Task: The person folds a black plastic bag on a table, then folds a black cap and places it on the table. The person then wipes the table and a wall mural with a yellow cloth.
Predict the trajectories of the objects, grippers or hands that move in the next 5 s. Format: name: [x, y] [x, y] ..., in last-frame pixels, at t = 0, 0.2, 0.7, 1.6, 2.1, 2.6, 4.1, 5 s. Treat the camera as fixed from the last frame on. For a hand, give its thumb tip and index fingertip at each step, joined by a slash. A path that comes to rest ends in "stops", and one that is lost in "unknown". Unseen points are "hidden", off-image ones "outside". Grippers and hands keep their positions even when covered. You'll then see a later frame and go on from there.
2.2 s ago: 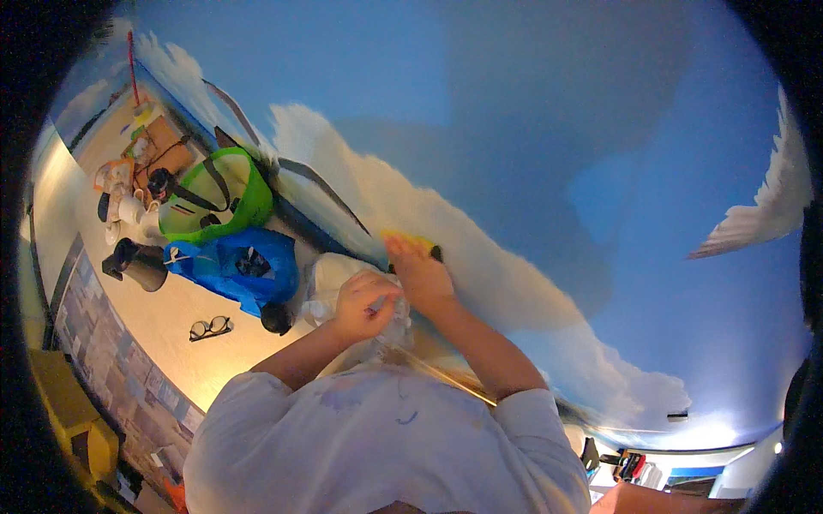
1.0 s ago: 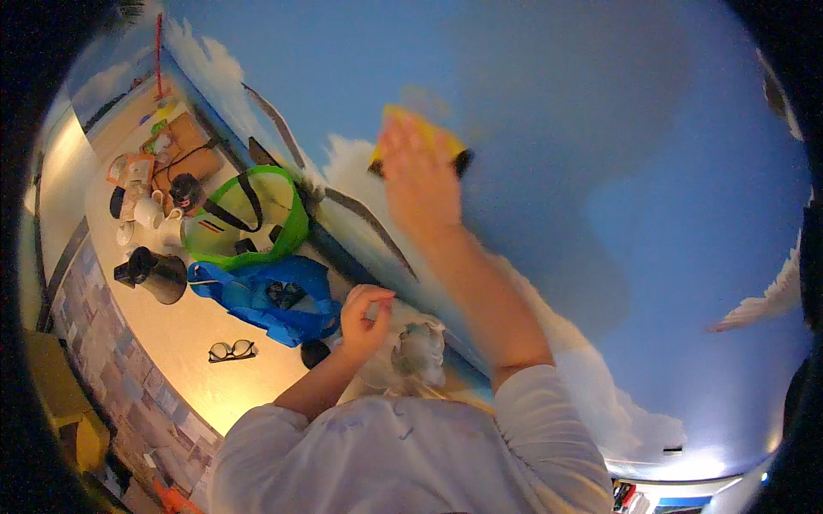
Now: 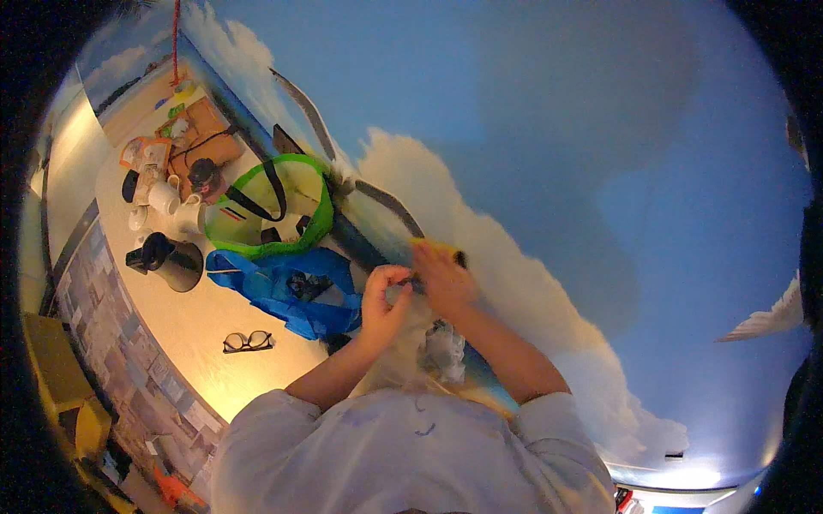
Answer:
yellow cloth with black trim: [440, 254] [555, 233] [515, 315] [458, 456] outside outside [55, 304] [213, 162]
left hand: [406, 287]/[404, 272] [437, 296]/[433, 275] [489, 336]/[495, 313] [455, 457]/[449, 450] outside outside [45, 284]/[46, 277] [148, 159]/[162, 135]
right hand: [426, 278]/[419, 247] [513, 254]/[519, 214] [498, 329]/[498, 304] [459, 446]/[446, 442] outside outside [54, 299]/[60, 288] [212, 165]/[224, 160]

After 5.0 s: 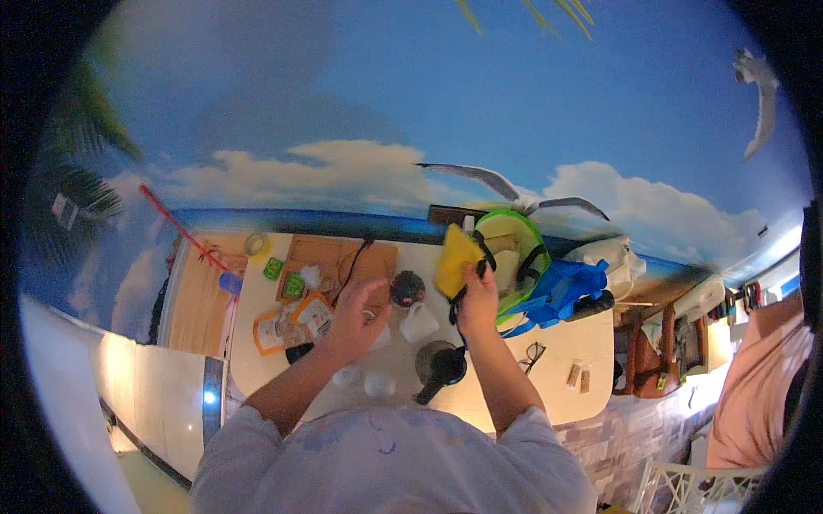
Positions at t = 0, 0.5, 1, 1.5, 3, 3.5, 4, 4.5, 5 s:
yellow cloth with black trim: [459, 261] [515, 136] [554, 167] [496, 203] [337, 173] [316, 82] [306, 156] [299, 203] [277, 246]
left hand: [387, 308]/[381, 280] [404, 189]/[397, 149] [405, 199]/[395, 159] [401, 202]/[393, 161] [334, 229]/[315, 204] [315, 229]/[299, 209] [289, 238]/[274, 220] [272, 250]/[258, 235] [264, 255]/[272, 247]
right hand: [468, 263]/[465, 254] [482, 145]/[504, 122] [529, 160]/[555, 168] [475, 192]/[495, 205] [338, 192]/[327, 176] [293, 117]/[289, 92] [301, 183]/[291, 169] [304, 216]/[291, 210] [276, 273]/[261, 264]

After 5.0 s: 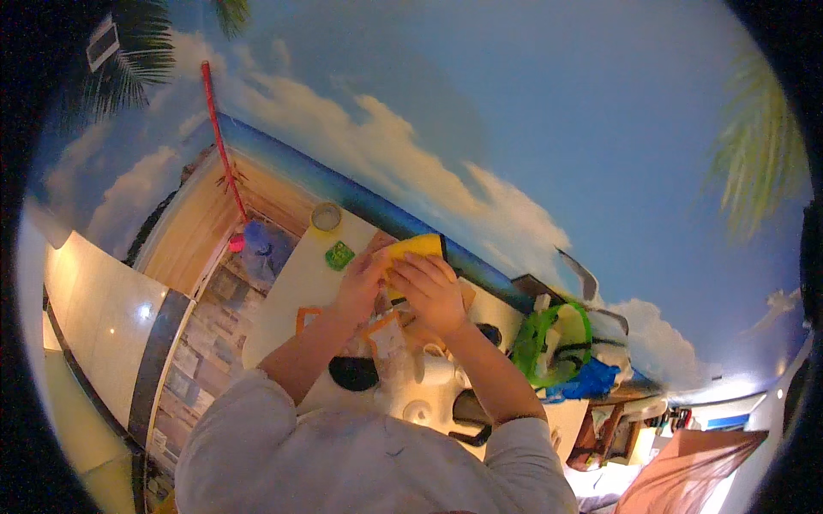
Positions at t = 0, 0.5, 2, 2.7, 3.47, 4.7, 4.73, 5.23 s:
yellow cloth with black trim: [414, 261] [348, 423] [180, 169] [329, 155] [366, 129] [296, 83] [301, 70] [268, 77]
left hand: [388, 260]/[391, 250] [339, 423]/[343, 411] [171, 214]/[174, 199] [241, 114]/[256, 83] [321, 56]/[330, 32] [249, 78]/[250, 56] [247, 79]/[248, 57] [227, 80]/[227, 58]
right hand: [405, 293]/[391, 275] [362, 431]/[368, 413] [193, 167]/[186, 164] [343, 149]/[352, 154] [334, 144]/[342, 120] [289, 95]/[282, 82] [293, 84]/[286, 71] [262, 96]/[255, 81]

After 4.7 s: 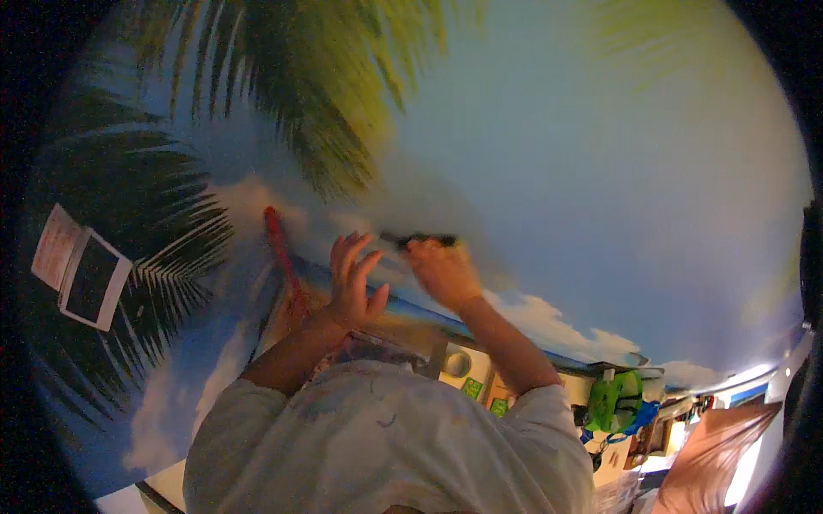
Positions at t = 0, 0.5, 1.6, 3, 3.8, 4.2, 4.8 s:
yellow cloth with black trim: [428, 243] [366, 234] [333, 88] [275, 107] [244, 255] [209, 235] [80, 356]
left hand: [386, 284]/[378, 252] [351, 281]/[340, 249] [318, 270]/[308, 245] [240, 294]/[237, 285] [256, 303]/[251, 291] [230, 417]/[224, 414] [209, 450]/[198, 457]
right hand: [422, 262]/[408, 242] [366, 261]/[349, 239] [315, 127]/[302, 95] [258, 139]/[267, 101] [255, 263]/[264, 229] [197, 259]/[223, 210] [99, 395]/[62, 361]

